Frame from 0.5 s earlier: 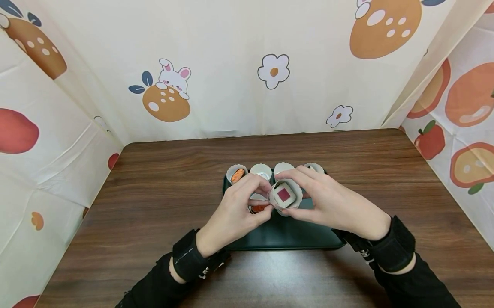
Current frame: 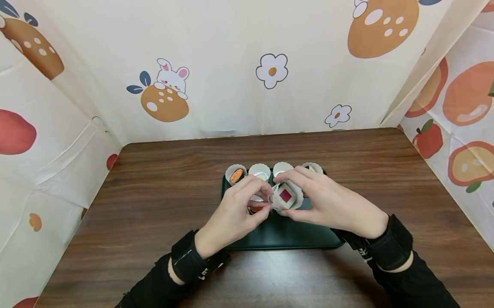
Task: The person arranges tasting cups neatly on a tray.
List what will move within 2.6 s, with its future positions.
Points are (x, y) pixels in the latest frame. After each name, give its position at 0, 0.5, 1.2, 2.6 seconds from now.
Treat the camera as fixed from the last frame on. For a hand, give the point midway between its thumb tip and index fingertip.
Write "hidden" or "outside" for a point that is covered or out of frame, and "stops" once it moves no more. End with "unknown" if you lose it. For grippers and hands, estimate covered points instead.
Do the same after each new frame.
white tasting cup with red-centered sushi roll: (287, 197) (295, 197) (315, 198) (312, 204)
left hand: (272, 205) (269, 204) (242, 181) (227, 173)
right hand: (280, 199) (288, 199) (308, 202) (310, 206)

